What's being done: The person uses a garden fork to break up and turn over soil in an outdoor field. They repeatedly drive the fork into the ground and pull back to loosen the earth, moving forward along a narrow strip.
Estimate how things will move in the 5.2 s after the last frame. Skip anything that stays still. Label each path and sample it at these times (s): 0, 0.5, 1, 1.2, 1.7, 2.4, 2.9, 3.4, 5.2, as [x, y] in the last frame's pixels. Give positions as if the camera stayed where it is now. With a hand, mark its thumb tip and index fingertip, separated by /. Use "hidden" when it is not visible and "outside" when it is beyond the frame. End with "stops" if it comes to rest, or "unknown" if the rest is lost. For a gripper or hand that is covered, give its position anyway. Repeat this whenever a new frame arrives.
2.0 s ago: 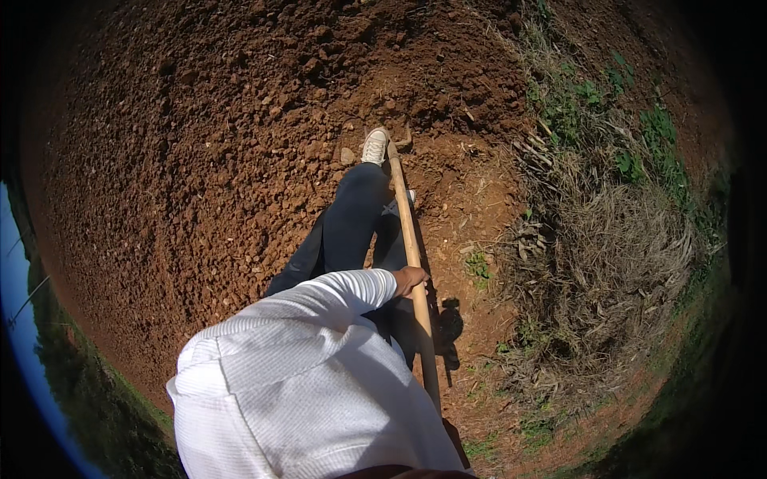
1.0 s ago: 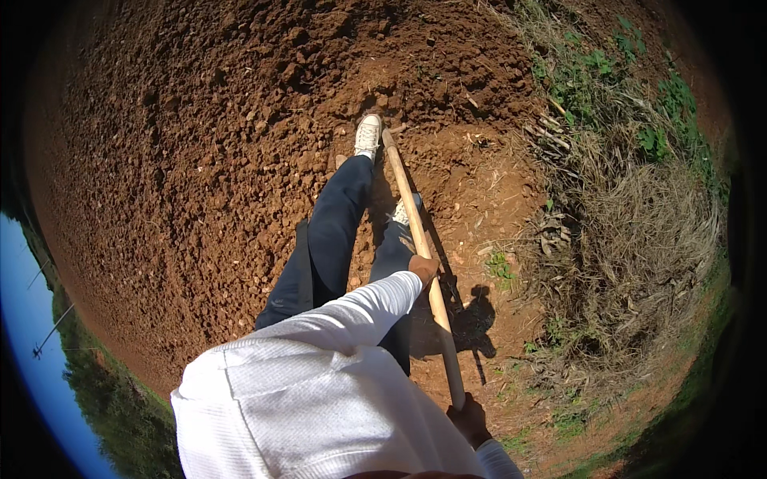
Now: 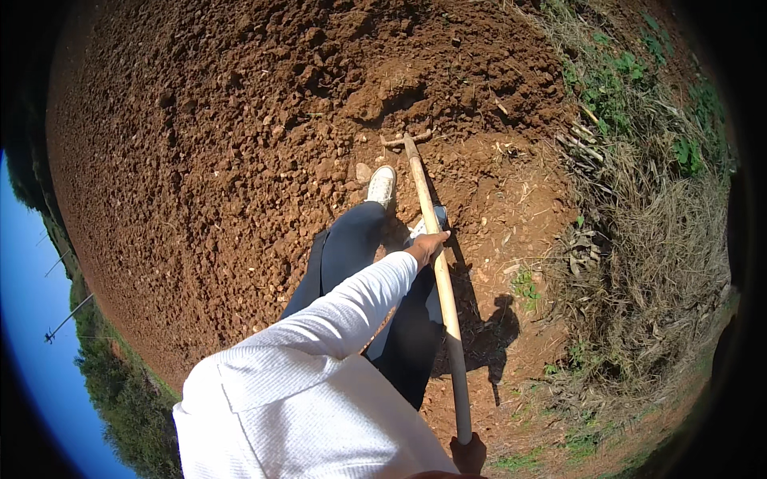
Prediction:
wooden-handled garden fork: [437, 251] [433, 264] [407, 204] [390, 200] [328, 125] [494, 328] [374, 227] [403, 406] [473, 378]
left hand: [447, 232]/[443, 242] [442, 235]/[439, 239] [414, 178]/[405, 183] [397, 165]/[389, 172] [331, 72]/[330, 79] [509, 350]/[508, 354] [378, 181]/[377, 186] [459, 325]/[456, 331] [475, 376]/[481, 366]
right hand: [455, 440]/[466, 440] [449, 466]/[460, 466] [420, 417]/[425, 421] [410, 406]/[418, 406] [415, 312]/[436, 311] outside [464, 432]/[484, 423] unknown

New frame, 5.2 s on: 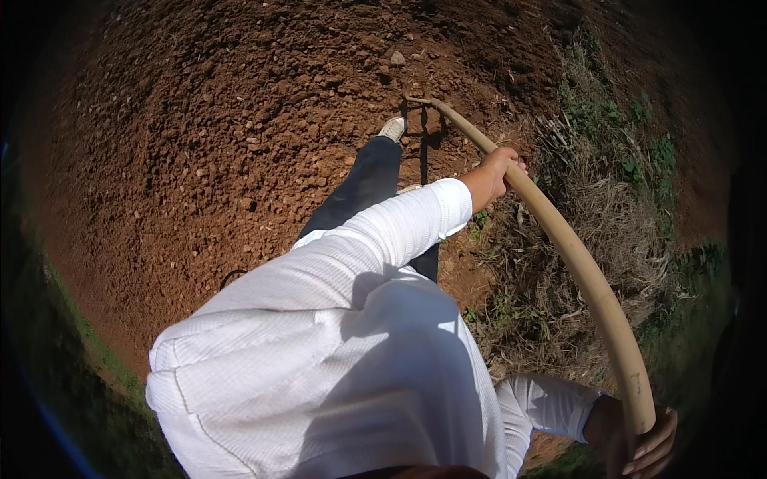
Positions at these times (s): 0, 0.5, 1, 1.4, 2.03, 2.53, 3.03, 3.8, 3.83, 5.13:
wooden-handled garden fork: [506, 168] [517, 151] [529, 108] [496, 207] [525, 92] [483, 181] [525, 129] [488, 139] [486, 141] [406, 189]
left hand: [515, 154]/[512, 159] [522, 139]/[520, 142] [511, 118]/[511, 119] [489, 182]/[482, 184] [508, 110]/[500, 117] [473, 167]/[467, 167] [504, 134]/[496, 140] [474, 144]/[473, 147] [471, 145]/[470, 148] [414, 176]/[406, 177]

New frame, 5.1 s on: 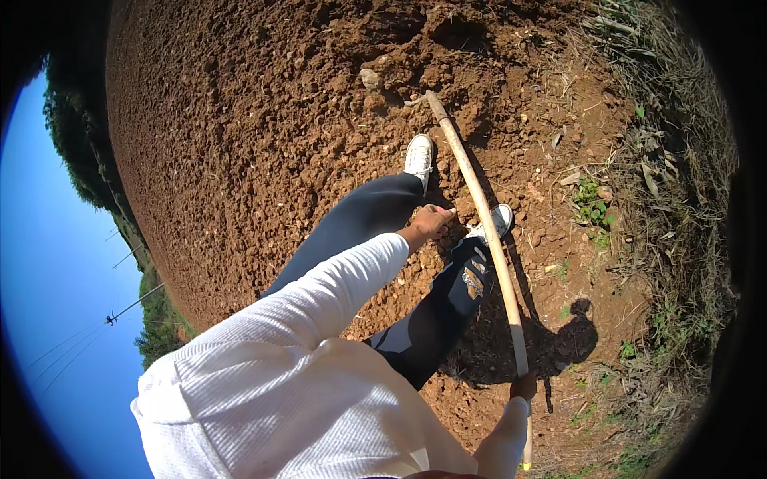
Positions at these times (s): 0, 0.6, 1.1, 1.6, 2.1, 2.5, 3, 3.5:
wooden-handled garden fork: [487, 222] [472, 211] [486, 225] [380, 169] [286, 132] [525, 255] [445, 198] [270, 154]
left hand: [457, 212]/[447, 219] [484, 189]/[478, 199] [488, 198]/[487, 205] [379, 140]/[374, 149] [269, 87]/[266, 93] [556, 264]/[548, 275] [473, 165]/[465, 173] [269, 105]/[265, 117]
right hand: [519, 378]/[528, 374] outside outside [462, 424]/[470, 424] [455, 378]/[474, 378] outside outside [449, 406]/[465, 401]

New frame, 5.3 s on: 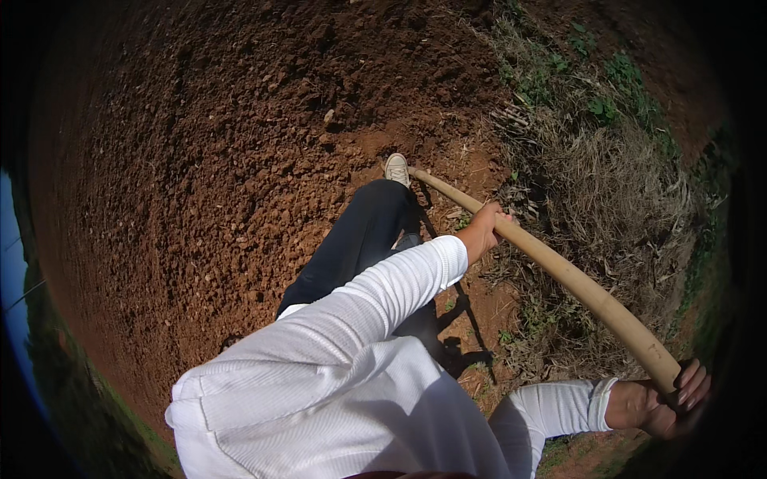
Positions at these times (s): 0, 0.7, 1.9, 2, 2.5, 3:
wooden-handled garden fork: [499, 223] [463, 307] [450, 249] [456, 234] [464, 194] [477, 216]
left hand: [498, 206]/[497, 211] [471, 299]/[462, 301] [452, 240]/[452, 245] [457, 225]/[457, 231] [466, 190]/[466, 196] [435, 176]/[434, 183]

